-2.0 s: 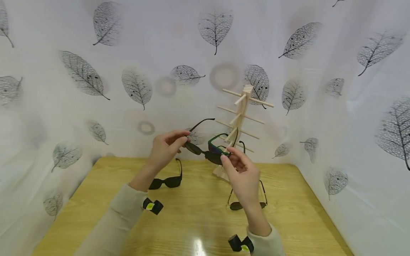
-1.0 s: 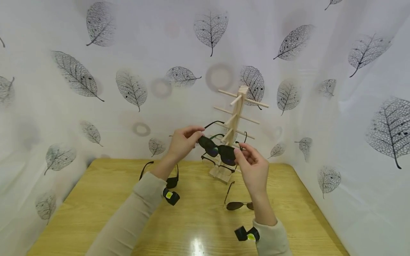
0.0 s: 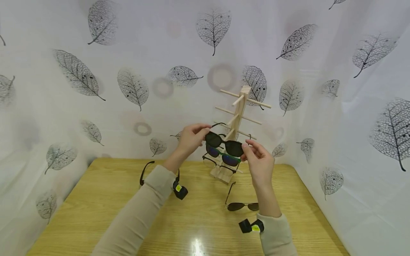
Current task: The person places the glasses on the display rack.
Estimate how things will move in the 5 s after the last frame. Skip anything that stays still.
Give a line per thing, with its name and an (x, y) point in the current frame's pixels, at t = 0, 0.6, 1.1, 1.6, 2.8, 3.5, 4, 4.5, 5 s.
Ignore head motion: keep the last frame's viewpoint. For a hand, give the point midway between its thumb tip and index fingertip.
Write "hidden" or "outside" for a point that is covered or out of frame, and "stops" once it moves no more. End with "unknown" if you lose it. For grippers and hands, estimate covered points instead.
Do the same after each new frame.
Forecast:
large square black sunglasses: (143, 179) (143, 179) (143, 179) (143, 179) (143, 179) (143, 179) (143, 179) (161, 184) (161, 184)
left hand: (210, 127) (210, 127) (212, 126) (212, 126) (186, 145) (160, 160) (142, 169) (142, 176) (144, 178)
right hand: (244, 143) (244, 141) (245, 140) (246, 140) (223, 158) (189, 168) (182, 173) (177, 175) (175, 176)

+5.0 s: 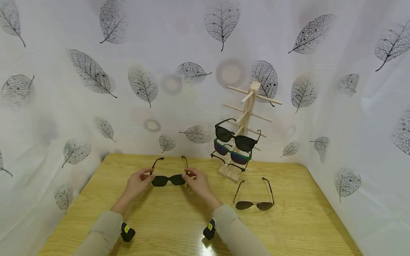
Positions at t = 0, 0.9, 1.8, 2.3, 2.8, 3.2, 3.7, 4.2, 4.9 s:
large square black sunglasses: (169, 180) (169, 179) (168, 169) (170, 161) (175, 152) (180, 148) (193, 142) (206, 139) (227, 132)
left hand: (153, 173) (154, 173) (152, 160) (154, 151) (157, 141) (163, 134) (176, 126) (189, 123) (209, 114)
right hand: (183, 173) (183, 172) (184, 163) (187, 154) (192, 148) (199, 144) (214, 142) (229, 140) (249, 133)

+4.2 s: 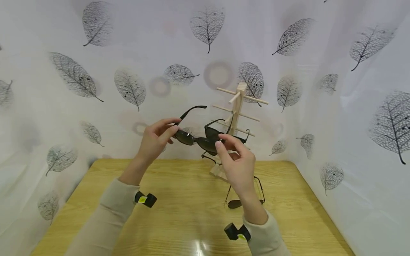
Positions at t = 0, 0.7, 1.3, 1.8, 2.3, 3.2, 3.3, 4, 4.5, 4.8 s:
large square black sunglasses: (195, 140) (216, 132) (222, 126) (225, 122) stops
left hand: (178, 124) (198, 115) (205, 110) (209, 106) (211, 106) (213, 106) (213, 105) (212, 105) (206, 110) (205, 128)
right hand: (218, 140) (237, 133) (245, 125) (248, 120) (250, 119) (251, 119) (251, 119) (251, 119) (256, 125) (261, 135)

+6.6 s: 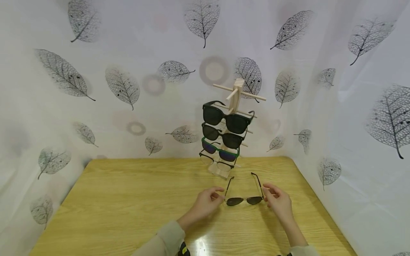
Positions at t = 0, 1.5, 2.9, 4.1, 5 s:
metal-frame aviator sunglasses: (245, 200) (246, 201) (263, 194) (283, 176) (286, 154)
left hand: (225, 195) (232, 199) (247, 185) (262, 161) (263, 137)
right hand: (263, 187) (261, 193) (284, 188) (310, 174) (319, 154)

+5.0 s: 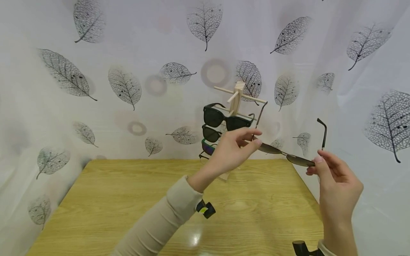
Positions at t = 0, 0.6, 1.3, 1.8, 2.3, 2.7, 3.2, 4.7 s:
metal-frame aviator sunglasses: (284, 154) (268, 127) (246, 112) (237, 105) (233, 98) (233, 99) stops
left hand: (262, 139) (245, 111) (223, 95) (215, 89) (212, 83) (213, 85) (212, 87) (212, 88)
right hand: (317, 156) (301, 129) (275, 113) (263, 106) (258, 101) (257, 102) stops

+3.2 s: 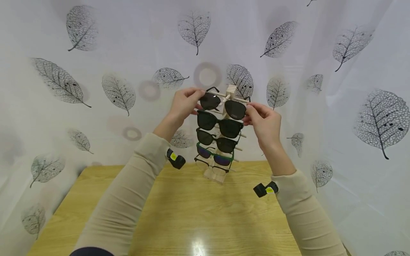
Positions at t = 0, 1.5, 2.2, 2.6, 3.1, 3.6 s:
right hand: (246, 105) (246, 104) (247, 104) (248, 104) (253, 104) (258, 105)

